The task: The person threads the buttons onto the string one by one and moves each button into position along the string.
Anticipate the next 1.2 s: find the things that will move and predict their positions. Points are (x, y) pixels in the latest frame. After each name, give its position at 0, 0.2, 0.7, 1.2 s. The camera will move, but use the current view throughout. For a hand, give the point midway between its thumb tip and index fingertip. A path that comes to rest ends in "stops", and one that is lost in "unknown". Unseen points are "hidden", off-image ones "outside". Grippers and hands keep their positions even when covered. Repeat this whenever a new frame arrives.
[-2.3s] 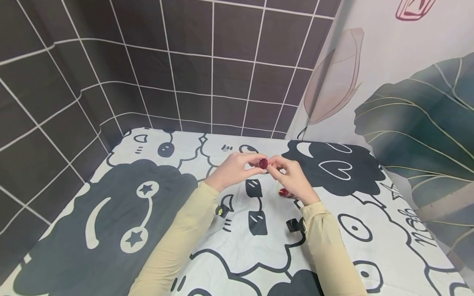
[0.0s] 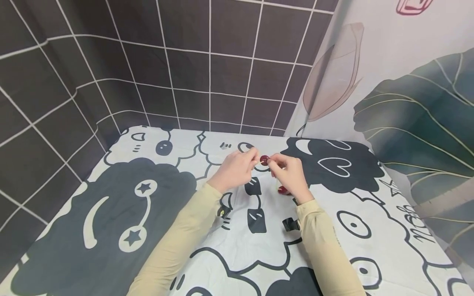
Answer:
dark red round button: (264, 160) (267, 160) (270, 164) (277, 182)
thin pale yellow string: (260, 160) (261, 159) (260, 160) (257, 169)
left hand: (258, 162) (256, 162) (249, 158) (245, 159)
right hand: (271, 163) (274, 163) (279, 167) (283, 184)

